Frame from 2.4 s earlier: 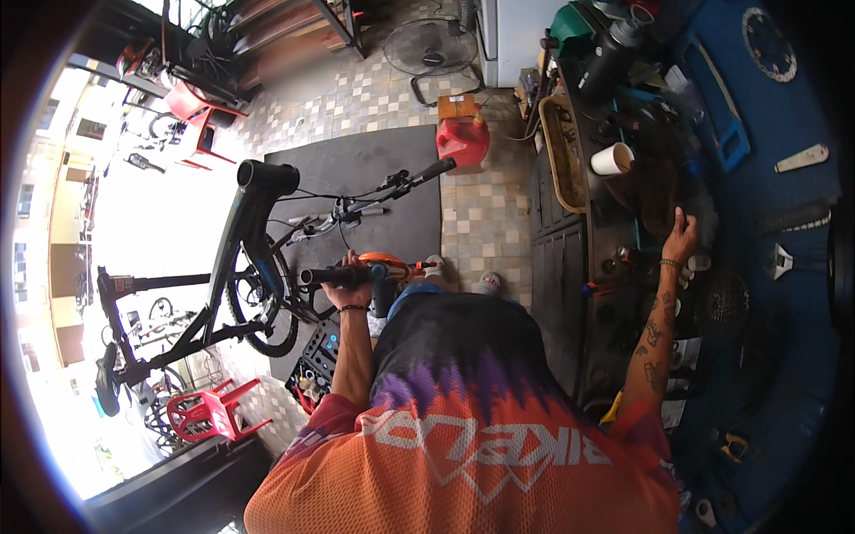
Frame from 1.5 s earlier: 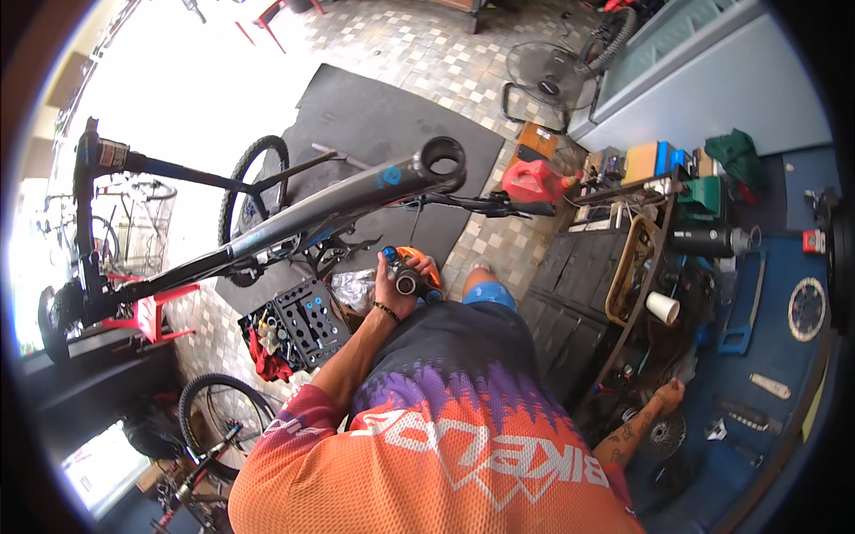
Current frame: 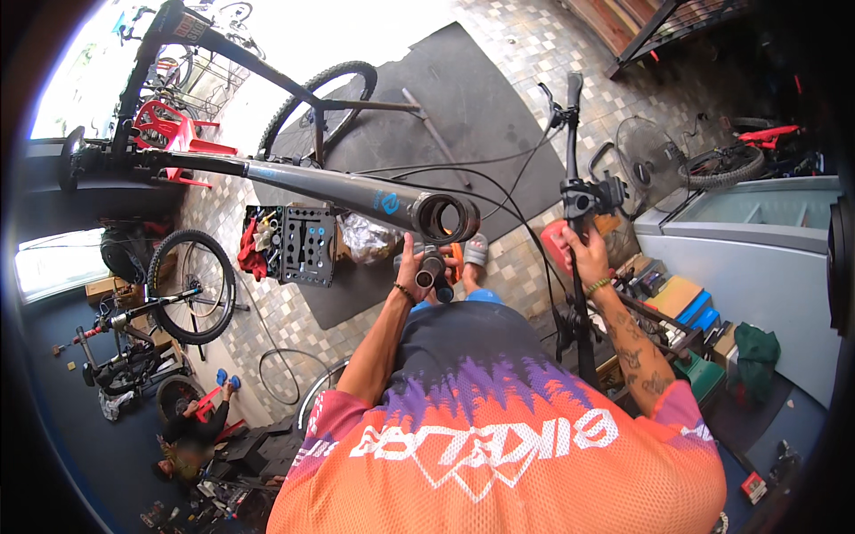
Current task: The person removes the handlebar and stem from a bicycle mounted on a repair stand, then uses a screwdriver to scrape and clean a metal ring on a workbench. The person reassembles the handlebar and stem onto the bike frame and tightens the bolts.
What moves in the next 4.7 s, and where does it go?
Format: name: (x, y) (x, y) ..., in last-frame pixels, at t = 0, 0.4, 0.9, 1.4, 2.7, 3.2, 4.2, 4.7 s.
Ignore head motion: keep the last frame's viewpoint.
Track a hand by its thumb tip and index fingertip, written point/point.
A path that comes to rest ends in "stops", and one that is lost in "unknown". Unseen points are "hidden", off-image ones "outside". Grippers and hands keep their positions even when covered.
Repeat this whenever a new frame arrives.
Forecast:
orange suspension fork: (438, 264) (463, 247) (464, 250) (466, 253) (471, 264) (477, 268) (462, 231) (483, 222)
black handlebar with stem and phone mount: (577, 211) (576, 222) (576, 229) (542, 211) (467, 168) (474, 176) (495, 190) (495, 190)
left hand: (403, 233)/(450, 249) (448, 205)/(472, 216) (448, 178)/(487, 203) (459, 176)/(494, 197) (474, 214)/(497, 213) (488, 236)/(506, 215) (467, 185)/(489, 206) (471, 143)/(487, 159)
right hand: (567, 226)/(564, 234) (561, 250)/(567, 249) (553, 275)/(586, 242) (542, 271)/(582, 239) (465, 267)/(552, 213) (462, 261)/(545, 211) (528, 397)/(602, 361) outside

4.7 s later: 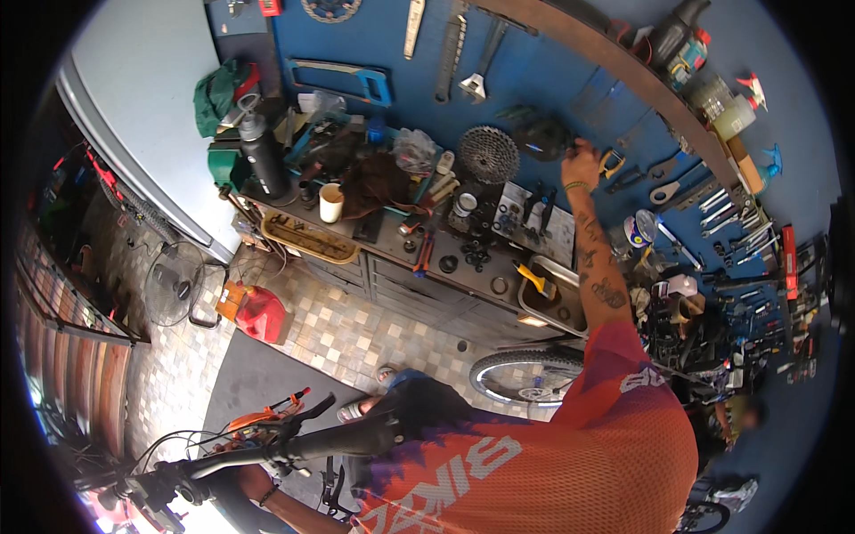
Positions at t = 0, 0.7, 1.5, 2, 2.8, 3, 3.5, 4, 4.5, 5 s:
orange suspension fork: (261, 422) (246, 450) (225, 471) (224, 475) (223, 492) (224, 488) (217, 496) (213, 495) (218, 486) (216, 479)
dark green T-handle hex key: (572, 147) (598, 136) (272, 475) (256, 469) (266, 473) (263, 478) (271, 472) (272, 471) (272, 475) (272, 466)
right hand: (568, 147)/(574, 138) (593, 133)/(603, 127) (283, 486)/(271, 472) (266, 476)/(253, 462) (265, 465)/(264, 458) (268, 480)/(265, 467) (269, 465)/(278, 466) (288, 481)/(266, 455) (263, 449)/(287, 494) (260, 445)/(272, 470)

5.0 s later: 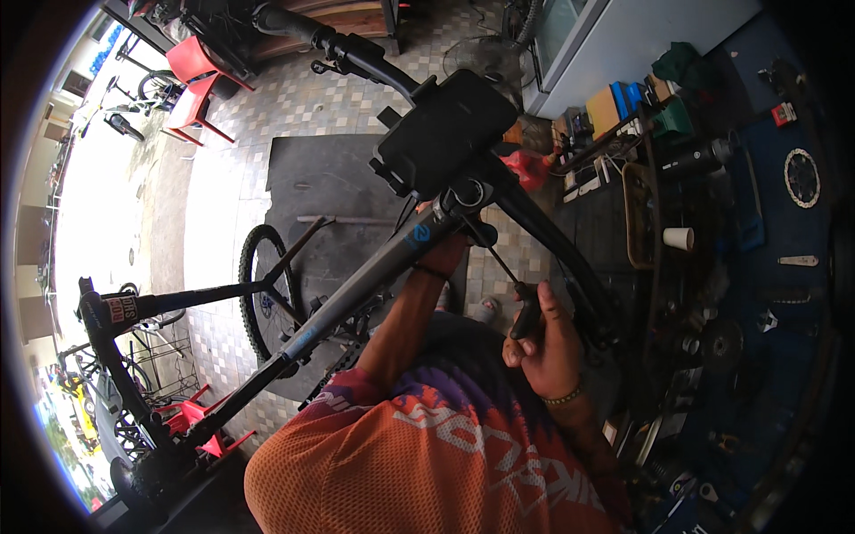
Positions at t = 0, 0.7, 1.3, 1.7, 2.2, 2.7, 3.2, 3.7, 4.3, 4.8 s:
orange suspension fork: (481, 232) (426, 206) (416, 191) (403, 171) (440, 180) (408, 213) (452, 220) (456, 229) stops
dark green T-handle hex key: (526, 299) (526, 290) (526, 261) (530, 276) (508, 314) (570, 372) (615, 452) (622, 484) (757, 389) (754, 398)
left hand: (430, 206)/(448, 191) (440, 207)/(449, 198) (430, 188)/(444, 182) (404, 166)/(417, 157) (394, 156)/(414, 145) (361, 151)/(382, 140) (459, 240)/(463, 229) (618, 483)/(634, 478) (753, 394)/(764, 384) (749, 402)/(760, 395)
right hand: (556, 283)/(513, 297) (511, 331)/(546, 272) (538, 265)/(527, 264) (543, 287)/(532, 284) (506, 324)/(511, 313) (564, 380)/(570, 377) (611, 451)/(610, 454) (613, 488)/(630, 485) (592, 517)/(600, 522) (613, 490)/(618, 498)

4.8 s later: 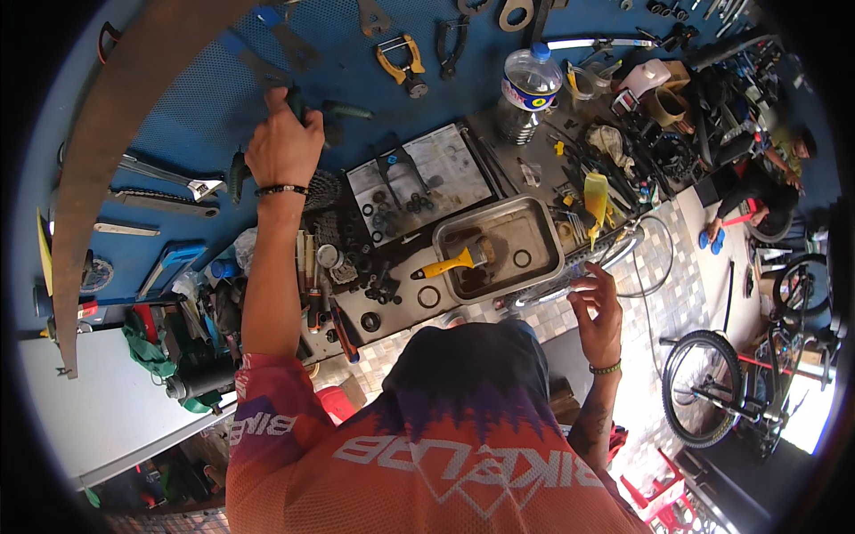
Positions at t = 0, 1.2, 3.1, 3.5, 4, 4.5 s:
orange and blue utility knife: (343, 330) (343, 330) (537, 332) (537, 329) (542, 325) (558, 325)
small metal bearing ring: (521, 259) hidden (562, 273) (565, 270) (567, 267) (576, 267)
left hand: (306, 111)/(280, 93) (311, 121)/(299, 118) (551, 347)/(524, 306) (549, 347)/(526, 307) (556, 340)/(530, 304) (572, 339)/(546, 300)
right hand: (573, 295)/(587, 264) (523, 265)/(526, 246) (585, 276)/(541, 257) (589, 269)/(539, 257) (587, 269)/(548, 256) (598, 274)/(553, 252)

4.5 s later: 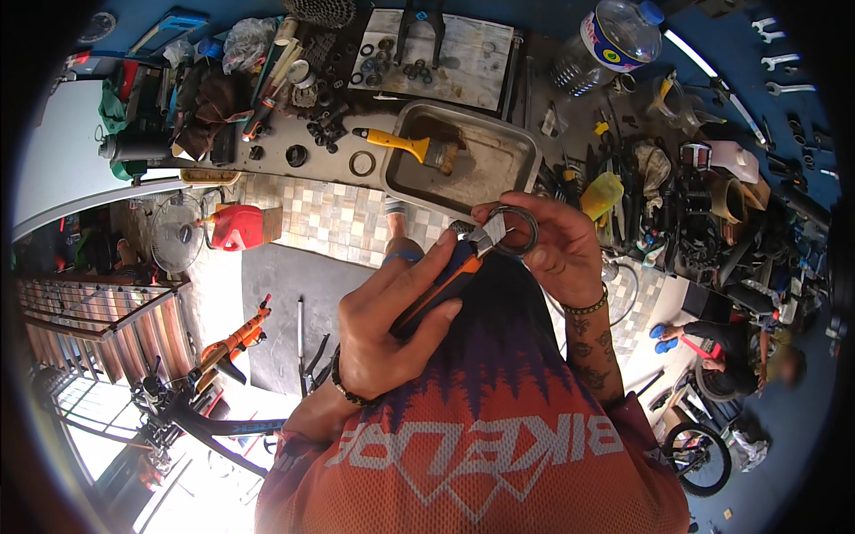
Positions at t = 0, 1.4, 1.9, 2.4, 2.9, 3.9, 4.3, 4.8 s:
orange and blue utility knife: (445, 278) (485, 188) (488, 221) (487, 246) (492, 233) (486, 244) (488, 231) (478, 174)
small metal bearing ring: (512, 231) (543, 210) (553, 202) (559, 209) (555, 209) (548, 217) (533, 204) (533, 175)
left hand: (447, 305)/(445, 238) (481, 202)/(486, 168) (489, 240)/(490, 193) (482, 273)/(488, 211) (472, 260)/(483, 210) (481, 273)/(497, 210) (480, 250)/(491, 203) (476, 185)/(475, 153)
right hand: (530, 260)/(500, 194) (549, 218)/(551, 204) (568, 220)/(560, 179) (580, 234)/(550, 171) (567, 233)/(550, 173) (555, 244)/(553, 187) (535, 222)/(542, 185) (530, 189)/(544, 165)

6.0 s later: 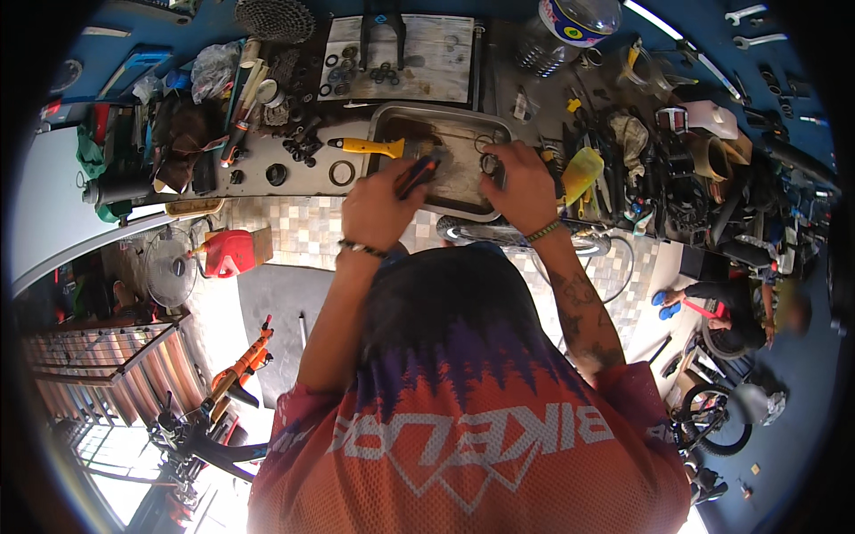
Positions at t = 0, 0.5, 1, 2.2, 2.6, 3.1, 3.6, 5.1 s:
orange and blue utility knife: (418, 174) (320, 242) (279, 217) (381, 222) (432, 242) (455, 245) (468, 251) (460, 254)
small metal bearing ring: (490, 164) (416, 130) stops
large metal bearing ring: (342, 172) (342, 172) (342, 172) (447, 188) (513, 217) (532, 229) (538, 221) (533, 222)
left hand: (420, 188)/(413, 162) (328, 254)/(313, 232) (288, 228)/(276, 215) (375, 250)/(385, 195) (427, 272)/(436, 216) (442, 269)/(456, 222) (471, 276)/(473, 219) (462, 277)/(465, 223)
right hand: (488, 176)/(489, 148) (437, 120)/(433, 110) (349, 171)/(343, 157) (464, 228)/(451, 149) (530, 256)/(505, 176) (539, 261)/(522, 192) (545, 253)/(535, 186) (545, 249)/(523, 188)

